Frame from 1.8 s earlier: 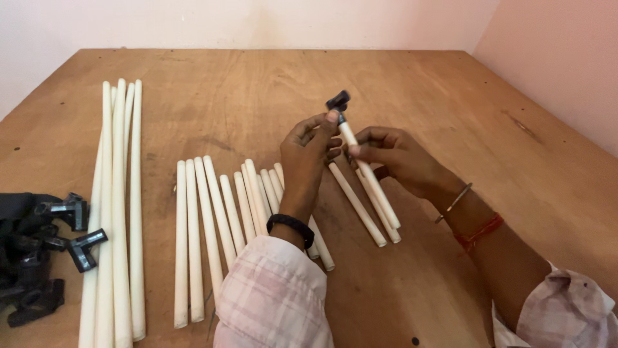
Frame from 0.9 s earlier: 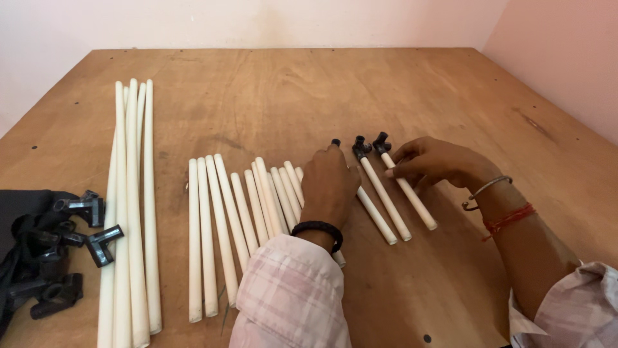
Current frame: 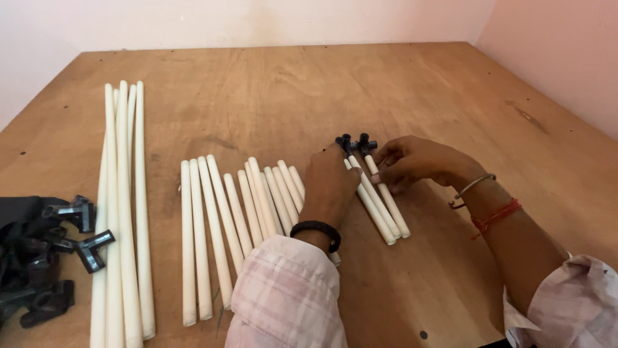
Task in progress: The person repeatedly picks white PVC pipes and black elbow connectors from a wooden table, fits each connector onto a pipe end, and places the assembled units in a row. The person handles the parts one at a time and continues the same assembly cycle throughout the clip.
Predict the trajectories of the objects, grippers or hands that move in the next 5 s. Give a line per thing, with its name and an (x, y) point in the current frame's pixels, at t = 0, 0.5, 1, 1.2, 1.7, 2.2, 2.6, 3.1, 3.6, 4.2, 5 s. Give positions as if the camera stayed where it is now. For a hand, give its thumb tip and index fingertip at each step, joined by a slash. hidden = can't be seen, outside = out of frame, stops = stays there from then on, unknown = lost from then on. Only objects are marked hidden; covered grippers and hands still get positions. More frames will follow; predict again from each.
short white pipe with black connector: (364, 196) (363, 193) (344, 190) (341, 177) (365, 154) (349, 159) (341, 169) (347, 191) (345, 197) (357, 198) (358, 196)
left hand: (356, 168)/(344, 160) (361, 171)/(341, 161) (345, 162)/(332, 155) (351, 148)/(334, 131) (355, 118)/(365, 99) (362, 120)/(345, 98) (345, 122)/(342, 127) (347, 151)/(330, 158) (345, 159)/(331, 157) (344, 163)/(332, 154) (346, 165)/(332, 148)

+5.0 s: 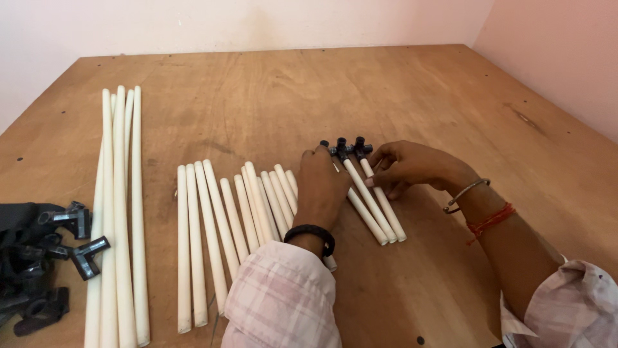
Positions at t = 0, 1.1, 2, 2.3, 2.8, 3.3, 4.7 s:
left hand: (342, 167)/(328, 151) (341, 167)/(332, 159) (401, 240)/(389, 213) (398, 252)/(398, 229) (398, 244)/(400, 227) (397, 244)/(398, 228) (393, 248)/(395, 229)

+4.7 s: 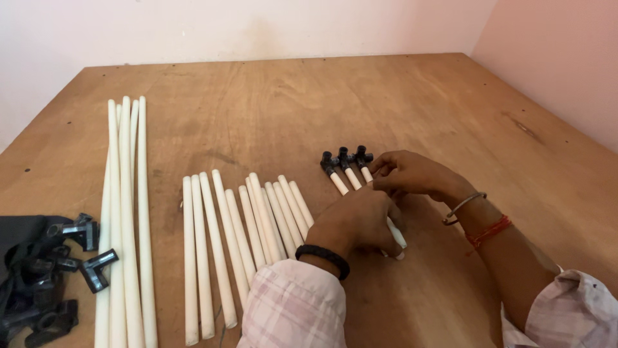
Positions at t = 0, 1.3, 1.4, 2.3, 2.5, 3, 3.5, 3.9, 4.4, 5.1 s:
short white PVC pipe: (305, 222) (305, 222) (305, 222) (305, 222) (305, 222) (305, 222) (305, 222) (305, 222) (305, 222) (327, 239)
left hand: (396, 257)/(398, 238) (344, 154)/(323, 105) (345, 158)/(320, 109) (346, 164)/(314, 128) (342, 162)/(303, 129) (338, 166)/(308, 133) (321, 172)/(307, 156) (207, 212)/(201, 209) (307, 221)/(294, 223) (164, 208)/(162, 203)
right hand: (374, 183)/(371, 177) (366, 159)/(388, 98) (365, 161)/(383, 98) (355, 177)/(346, 136) (351, 187)/(337, 150) (352, 189)/(338, 153) (349, 191)/(338, 154) (341, 191)/(332, 174) (318, 227)/(320, 202) (316, 234)/(322, 213)

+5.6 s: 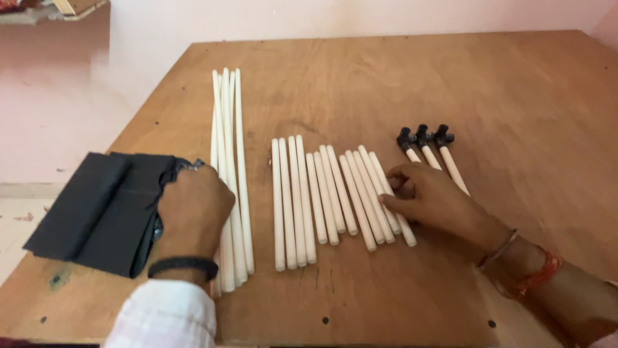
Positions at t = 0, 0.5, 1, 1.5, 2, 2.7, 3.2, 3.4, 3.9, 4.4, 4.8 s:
short white PVC pipe: (392, 198) (394, 199) (399, 189) (425, 162) (429, 170) (457, 160) (458, 161) (460, 163) (462, 170) stops
black elbow connector: hidden hidden (211, 210) (328, 118) (393, 107) (404, 115) (420, 117) (412, 118) (409, 115) (400, 109) (404, 108)
left hand: (212, 181)/(207, 184) (227, 215)/(218, 207) (196, 215)/(214, 205) (321, 137)/(330, 114) (395, 111)/(386, 96) (406, 123)/(398, 99) (421, 132)/(413, 103) (413, 132)/(408, 98) (409, 129)/(393, 99) (397, 114)/(396, 103) (401, 115)/(398, 104)
right hand: (383, 199)/(389, 183) (383, 201)/(390, 178) (391, 187)/(393, 169) (421, 159)/(410, 146) (425, 157)/(410, 137) (444, 144)/(432, 127) (444, 142)/(432, 125) (444, 147)/(432, 130) (448, 162)/(426, 121) (442, 166)/(418, 121) (441, 165)/(422, 129)

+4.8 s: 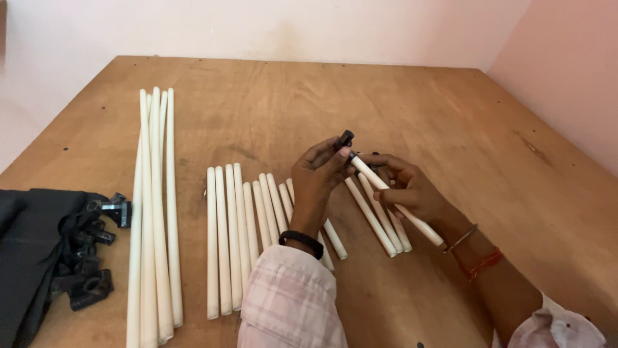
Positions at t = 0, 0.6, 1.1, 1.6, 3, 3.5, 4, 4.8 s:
short white PVC pipe: (397, 201) (397, 203) (394, 218) (396, 223) (398, 227) (402, 229) (404, 224) (419, 206)
black elbow connector: (346, 144) (350, 142) (366, 147) (369, 154) (376, 155) (375, 158) (377, 151) (400, 157)
left hand: (343, 150)/(340, 139) (352, 152)/(346, 138) (373, 172)/(360, 139) (374, 175)/(364, 146) (381, 179)/(372, 147) (380, 180)/(366, 153) (382, 176)/(366, 147) (361, 181)/(349, 170)
right hand: (381, 198)/(363, 163) (379, 195)/(368, 154) (372, 197)/(373, 140) (375, 198)/(375, 148) (376, 197)/(376, 142) (383, 199)/(377, 146) (382, 195)/(379, 145) (395, 182)/(408, 157)

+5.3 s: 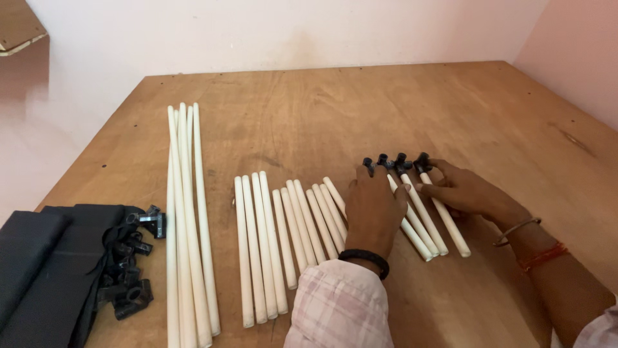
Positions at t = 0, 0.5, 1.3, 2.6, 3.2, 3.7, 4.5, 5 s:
left hand: (406, 187)/(384, 175) (404, 186)/(379, 180) (402, 196)/(383, 182) (445, 257)/(429, 192) (442, 267)/(427, 202) (438, 265)/(423, 211) stops
right hand: (417, 187)/(431, 160) (428, 182)/(430, 177) stops

